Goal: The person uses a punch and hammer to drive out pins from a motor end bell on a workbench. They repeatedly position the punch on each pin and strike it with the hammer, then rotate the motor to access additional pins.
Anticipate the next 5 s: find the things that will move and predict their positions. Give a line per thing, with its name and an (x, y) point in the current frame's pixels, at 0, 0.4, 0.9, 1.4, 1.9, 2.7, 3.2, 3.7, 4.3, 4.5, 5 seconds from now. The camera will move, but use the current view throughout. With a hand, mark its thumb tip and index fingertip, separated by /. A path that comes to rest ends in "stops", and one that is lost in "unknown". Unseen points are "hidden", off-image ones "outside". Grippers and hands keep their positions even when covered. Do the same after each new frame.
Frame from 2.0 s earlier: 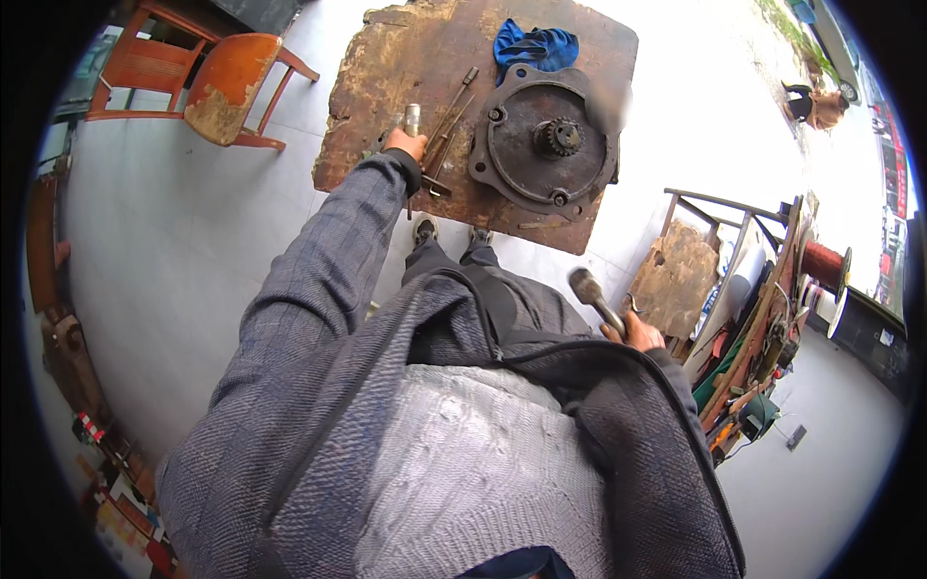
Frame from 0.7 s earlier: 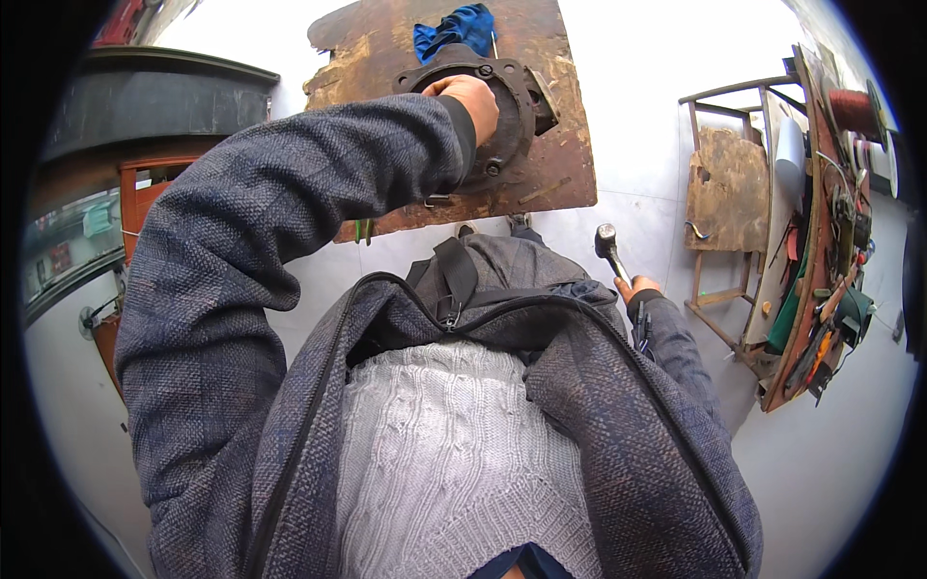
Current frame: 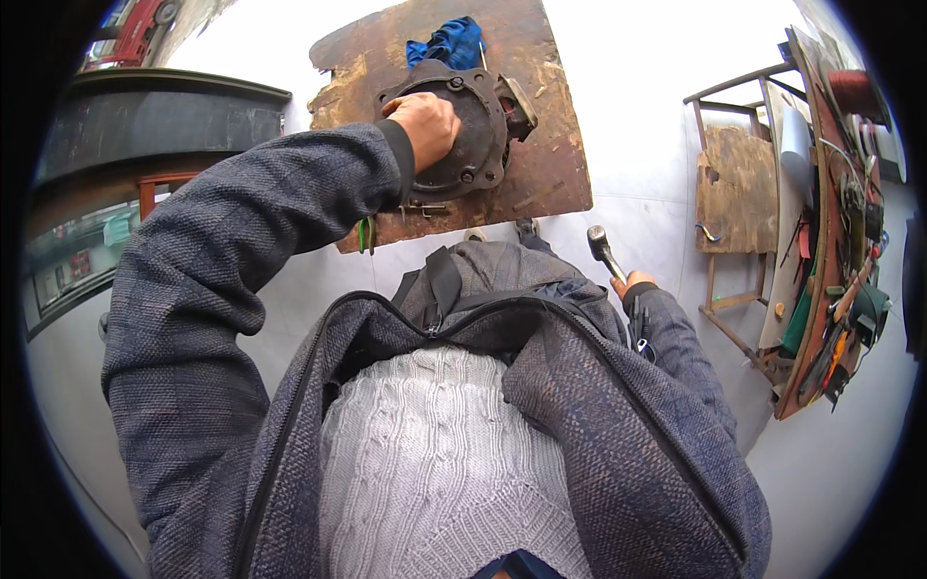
steel punch (impact driver): hidden hidden (405, 169) (393, 157) (360, 19) (403, 31) (377, 50) (389, 43) (428, 22) (418, 22) (401, 25)
metal hammer: (604, 252) (609, 245) (648, 284) (629, 294) (633, 238) (630, 259) (629, 264) (628, 266) (627, 98) (568, 21) (516, 23)
left hand: (433, 127)/(433, 114) (350, 99)/(330, 71) (389, 175)/(370, 171) (402, 164)/(391, 159) (376, 23)/(374, 14) (429, 49)/(415, 30) (404, 51)/(389, 46) (416, 47)/(395, 35) (464, 35)/(439, 8) (451, 27)/(427, 12) (426, 19)/(424, 23)
right hand: (610, 280)/(627, 288) (614, 276)/(632, 279) (659, 328)/(673, 327) (628, 329)/(650, 337) (632, 276)/(654, 283) (630, 297)/(650, 301) (629, 303)/(650, 306) (628, 303)/(648, 308) (635, 192)/(661, 203) (584, 131)/(625, 155) (526, 112)/(583, 134)

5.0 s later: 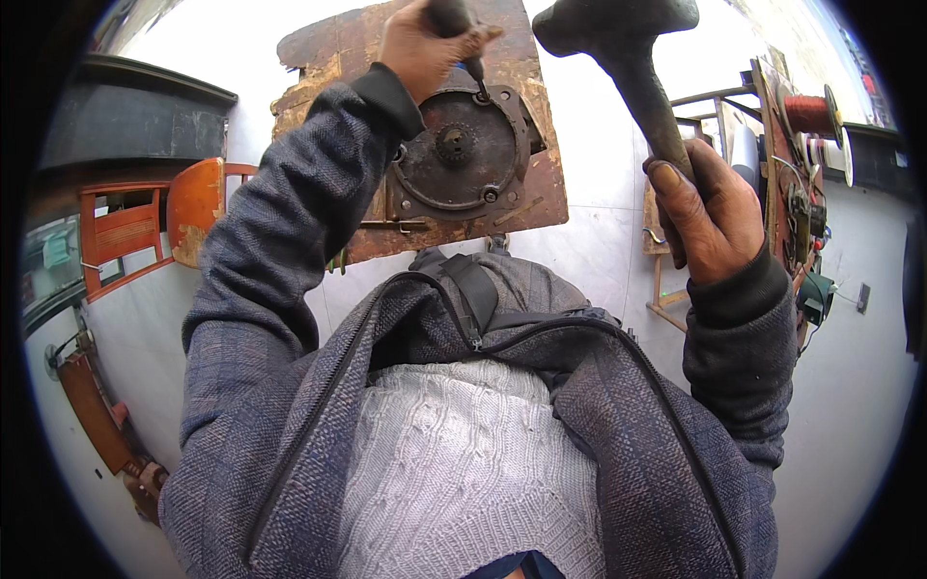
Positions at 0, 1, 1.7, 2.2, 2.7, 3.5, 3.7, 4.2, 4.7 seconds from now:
steel punch (impact driver): (455, 26) (504, 49) (475, 33) (496, 45) (495, 49) (492, 37) (482, 39) (484, 24) (498, 37)
metal hammer: (637, 75) (598, 58) (578, 60) (570, 38) (576, 36) (585, 32) (568, 25) (592, 23) (619, 22)
left hand: (486, 27)/(480, 30) (561, 63)/(557, 36) (520, 37)/(522, 23) (535, 56)/(539, 36) (535, 49)/(524, 56) (549, 63)/(545, 40) (547, 42)/(527, 18) (516, 31)/(509, 38) (544, 61)/(527, 61)
right hand: (657, 167)/(661, 180) (638, 144)/(671, 156) (625, 136)/(662, 140) (613, 119)/(645, 119) (731, 87)/(701, 92) (618, 94)/(657, 115) (605, 88)/(647, 104) outside (652, 100)/(676, 110)

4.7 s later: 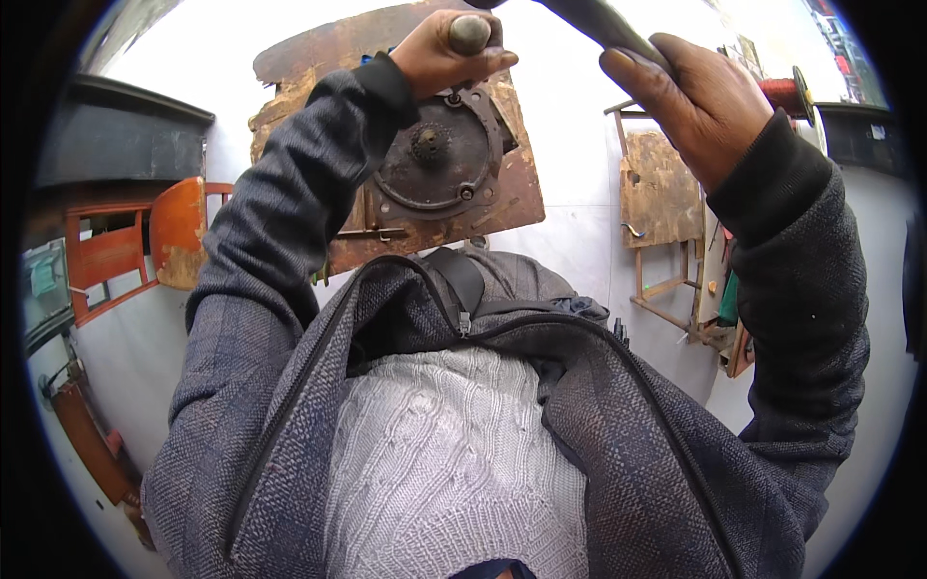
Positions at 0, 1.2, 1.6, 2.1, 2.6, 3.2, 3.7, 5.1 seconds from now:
steel punch (impact driver): (466, 39) (462, 33) (480, 35) (468, 51) (490, 38) (493, 40) (411, 75) (386, 78)
metal hammer: (579, 14) (538, 21) (570, 27) (601, 28) (599, 23) (620, 54) (625, 145) (570, 192)
left hand: (511, 58)/(495, 60) (498, 31)/(493, 36) (522, 54)/(514, 47) (518, 38)/(502, 39) (534, 48)/(534, 32) (527, 65)/(526, 48) (403, 89)/(424, 53) (399, 78)/(404, 68)
right hand: (613, 83)/(640, 94) (558, 70)/(607, 82) (595, 77)/(630, 91) (609, 70)/(634, 78) (620, 75)/(637, 76) (658, 119)/(660, 130) (641, 192)/(645, 209) (585, 224)/(597, 242)

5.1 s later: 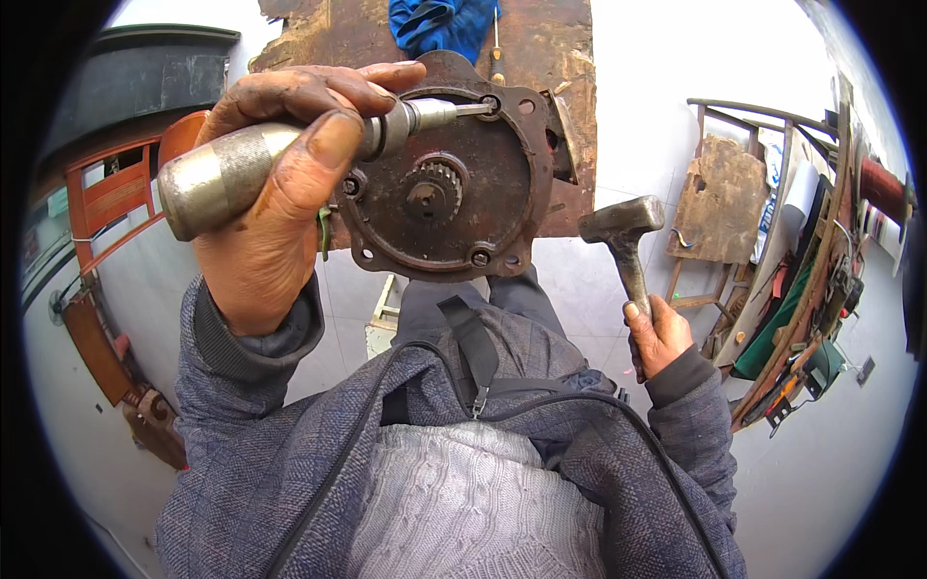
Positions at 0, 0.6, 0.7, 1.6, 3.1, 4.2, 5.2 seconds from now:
steel punch (impact driver): (297, 152) (337, 126) (341, 128) (364, 123) (378, 93) (494, 35) (503, 14)
metal hammer: (627, 249) (635, 242) (635, 242) (672, 233) (668, 263) (778, 186) (810, 168)
left hand: (329, 143)/(343, 112) (379, 123)/(395, 94) (387, 126)/(400, 95) (474, 122)/(477, 93) (464, 113)/(482, 78) (554, 85)/(546, 45) (654, 88)/(646, 53)
right hand: (629, 305)/(636, 322) (638, 296)/(643, 314) (638, 295)/(643, 314) (669, 313)/(682, 320) (661, 346)/(675, 343) (734, 383)/(781, 301) (782, 373)/(802, 293)

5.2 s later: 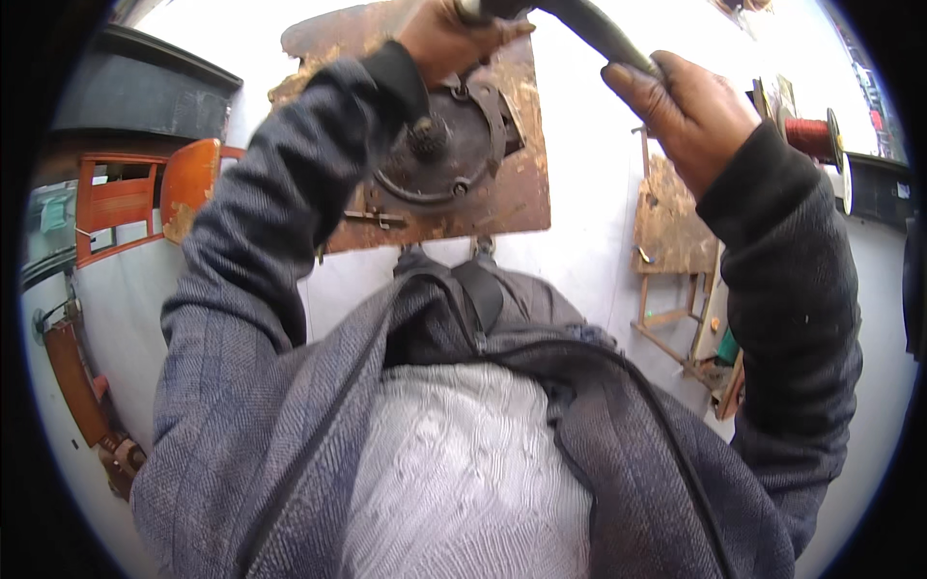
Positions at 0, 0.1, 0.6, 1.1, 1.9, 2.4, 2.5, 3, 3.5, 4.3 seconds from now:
steel punch (impact driver): (469, 17) (471, 20) (455, 27) (443, 31) (437, 32) (439, 32) (429, 31) (449, 35) (435, 30) (442, 35)
metal hammer: (572, 17) (589, 14) (554, 23) (540, 31) (590, 103) (639, 21) (626, 22) (626, 50) (586, 34) (499, 9)
left hand: (530, 35)/(526, 25) (519, 41)/(517, 34) (512, 28)/outside (486, 46)/(495, 25) (474, 67)/(471, 58) outside/(462, 9) outside outside/(479, 2) (483, 28)/(486, 31) (489, 30)/(479, 36)
right hand: (605, 75)/(649, 98) (631, 89)/(663, 115) (599, 94)/(644, 114) (605, 111)/(636, 119) (630, 161)/(669, 180) (670, 88)/(674, 87) (664, 98)/(671, 99) (664, 123)/(677, 142) (633, 106)/(657, 118) (575, 74)/(621, 80)

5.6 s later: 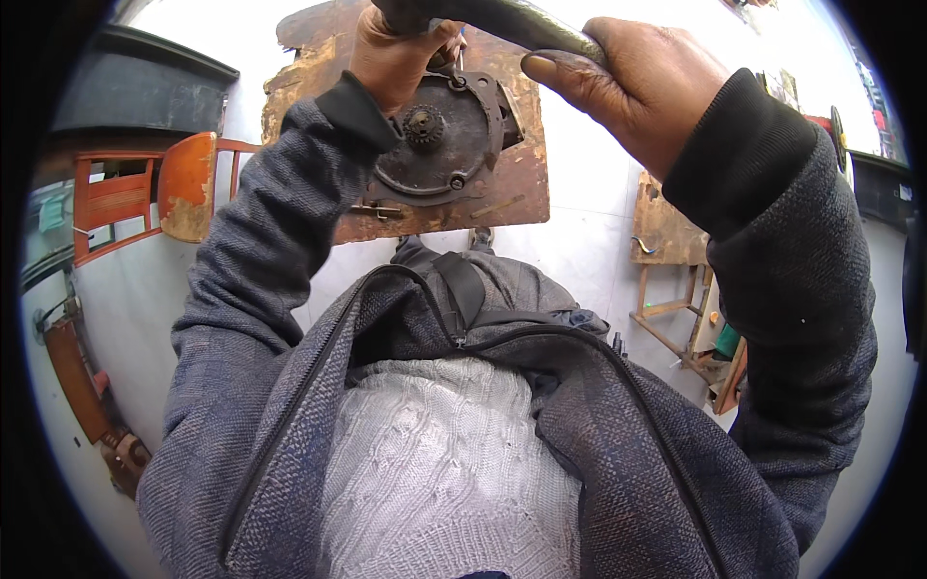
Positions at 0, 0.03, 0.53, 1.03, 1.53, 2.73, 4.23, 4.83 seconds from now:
steel punch (impact driver): (413, 29) (412, 28) (451, 30) (429, 34) (452, 16) (447, 26) (456, 22) (435, 9)
metal hammer: (492, 16) (492, 15) (522, 4) (506, 3) outside (517, 4) outside hidden
left hand: (455, 19)/(458, 26) (454, 20)/(457, 28) (489, 8)/(494, 18) (469, 26)/(468, 22) (492, 28)/(482, 28) (489, 29)/(487, 17) (497, 34)/(493, 31) (470, 8)/(472, 14)
right hand: (529, 74)/(592, 81) (534, 74)/(592, 81) (548, 40)/(605, 79) (550, 52)/(602, 77) (615, 51)/(657, 65) (567, 63)/(621, 76) (586, 61)/(631, 65) (612, 46)/(653, 56)

